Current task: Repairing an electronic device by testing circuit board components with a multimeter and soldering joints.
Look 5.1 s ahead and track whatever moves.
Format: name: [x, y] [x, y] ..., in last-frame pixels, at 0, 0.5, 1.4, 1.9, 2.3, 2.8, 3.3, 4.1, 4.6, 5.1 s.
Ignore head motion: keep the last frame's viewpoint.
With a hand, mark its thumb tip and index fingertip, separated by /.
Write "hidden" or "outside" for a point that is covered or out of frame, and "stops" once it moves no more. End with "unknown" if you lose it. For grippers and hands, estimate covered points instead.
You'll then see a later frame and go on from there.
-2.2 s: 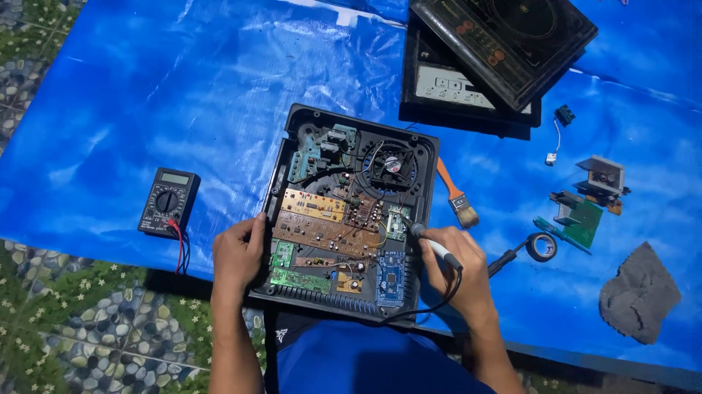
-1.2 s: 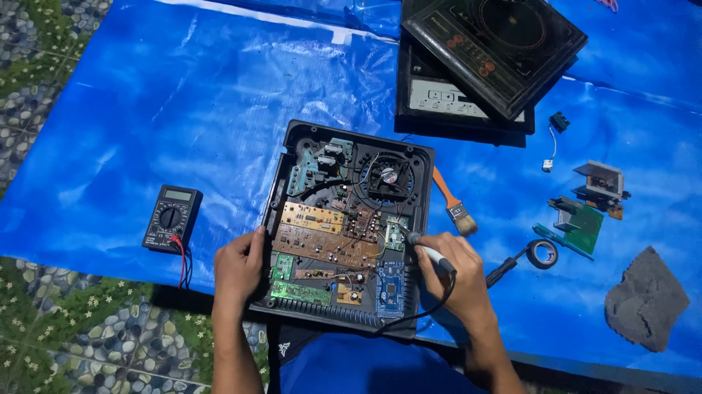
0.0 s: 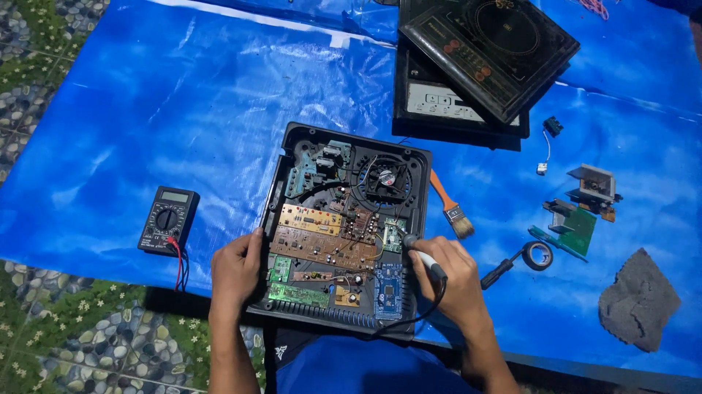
white and grey soldering iron: [424, 257] [424, 254] [426, 252] [425, 249] [422, 250] [413, 241] [414, 242] [417, 251] [417, 259] [423, 253]
left hand: [258, 234]/[259, 239] [256, 231]/[266, 240] [256, 231]/[265, 239] [257, 230]/[256, 238] [257, 227]/[260, 240] [257, 223]/[256, 235] [258, 223]/[256, 234] [261, 221]/[259, 262] stops
right hand: [413, 255]/[413, 246] [410, 246]/[410, 243] [413, 244]/[410, 242] [414, 246]/[414, 240] [409, 246]/[412, 238] [401, 239]/[407, 233] [402, 241]/[407, 232] [405, 241]/[405, 236] [405, 250]/[407, 243] [412, 248]/[409, 239]

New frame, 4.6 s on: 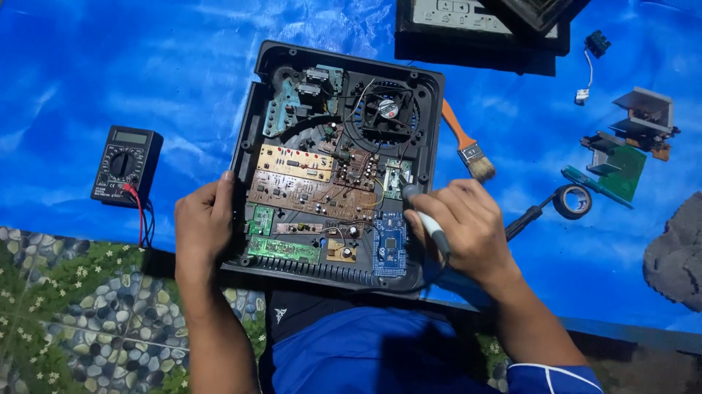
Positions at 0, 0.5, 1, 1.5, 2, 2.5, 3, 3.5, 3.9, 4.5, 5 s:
white and grey soldering iron: [426, 219] [434, 211] [436, 210] [440, 206] [439, 204] [439, 204] [439, 203] [436, 202] [435, 203] [433, 197] [434, 196]
right hand: [410, 207]/[412, 198] [419, 204]/[415, 192] [422, 202]/[416, 192] [428, 198]/[420, 191] [426, 197]/[419, 190] [427, 197]/[420, 188] [427, 196]/[421, 188] [422, 195]/[418, 187] [421, 197]/[415, 189] [420, 191]/[414, 184] [421, 189]/[415, 182]

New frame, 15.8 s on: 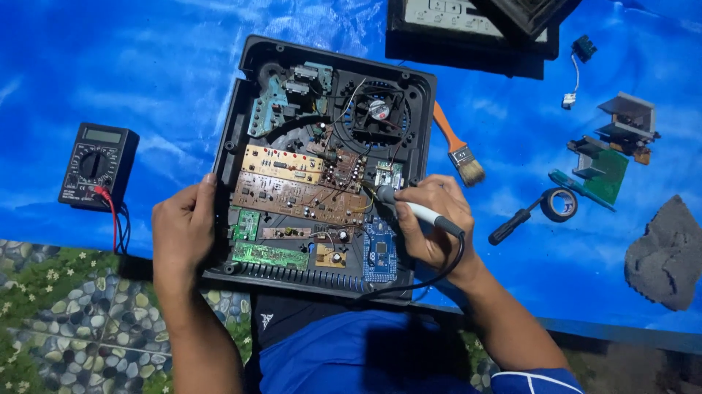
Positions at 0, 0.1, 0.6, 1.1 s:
white and grey soldering iron: [415, 208] [416, 211] [418, 239] [418, 239]
right hand: [401, 202]/[395, 195] [401, 203]/[395, 196] [401, 231]/[393, 223] [399, 231]/[401, 231]

